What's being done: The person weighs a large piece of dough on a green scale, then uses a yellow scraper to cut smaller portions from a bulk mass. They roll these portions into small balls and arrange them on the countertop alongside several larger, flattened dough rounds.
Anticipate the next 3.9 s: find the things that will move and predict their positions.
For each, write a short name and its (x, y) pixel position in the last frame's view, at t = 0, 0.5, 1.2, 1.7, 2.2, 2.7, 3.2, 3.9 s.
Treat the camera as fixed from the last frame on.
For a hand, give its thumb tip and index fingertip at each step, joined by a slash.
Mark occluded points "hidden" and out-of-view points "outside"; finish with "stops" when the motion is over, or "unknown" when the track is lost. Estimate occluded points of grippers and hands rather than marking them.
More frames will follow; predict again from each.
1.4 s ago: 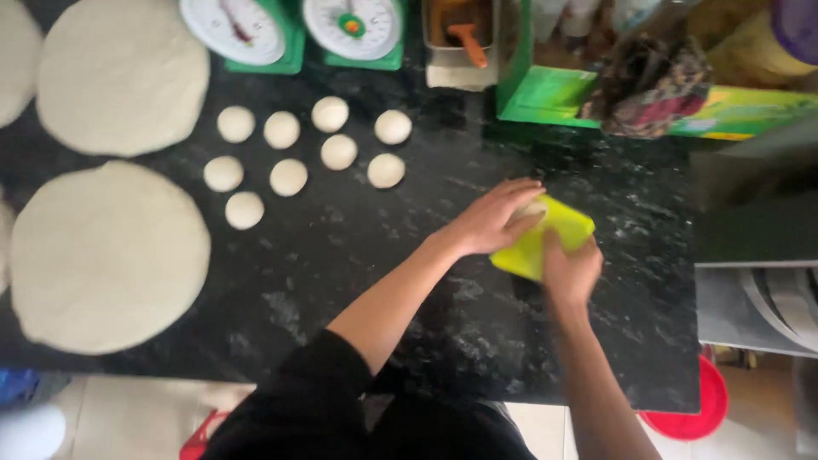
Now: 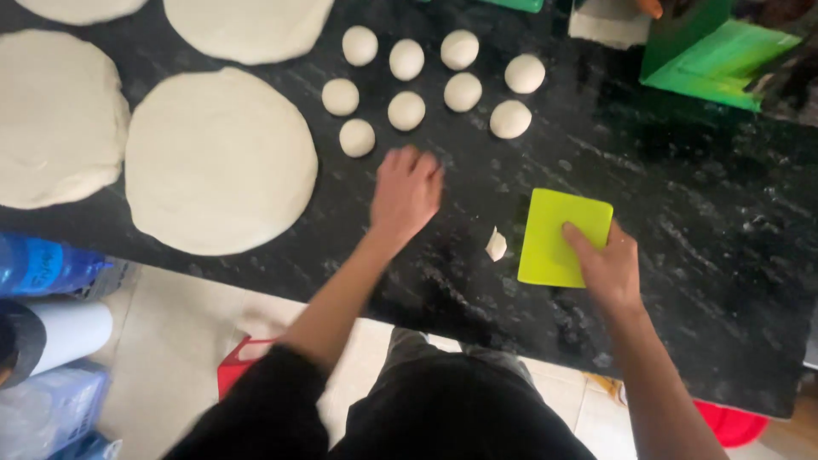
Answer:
yellow plastic dough scraper: (564, 238) (554, 242) (494, 247) (511, 219) (534, 225) (569, 249) (476, 246) (696, 311)
small dough ball: hidden (444, 217) (460, 244) (428, 216) (396, 189) (431, 159) (453, 141) (453, 141)
left hand: (447, 180)/(433, 177) (457, 205)/(448, 197) (472, 255)/(469, 231) (445, 248)/(438, 251) (414, 182)/(404, 186) (448, 171)/(437, 137) (468, 253)/(474, 228) (813, 229)/(808, 218)
right hand: (556, 227)/(573, 238) (545, 229)/(562, 238) (491, 244)/(508, 230) (498, 213)/(520, 209) (517, 216)/(543, 223) (551, 238)/(576, 251) (476, 236)/(496, 239) (782, 313)/outside

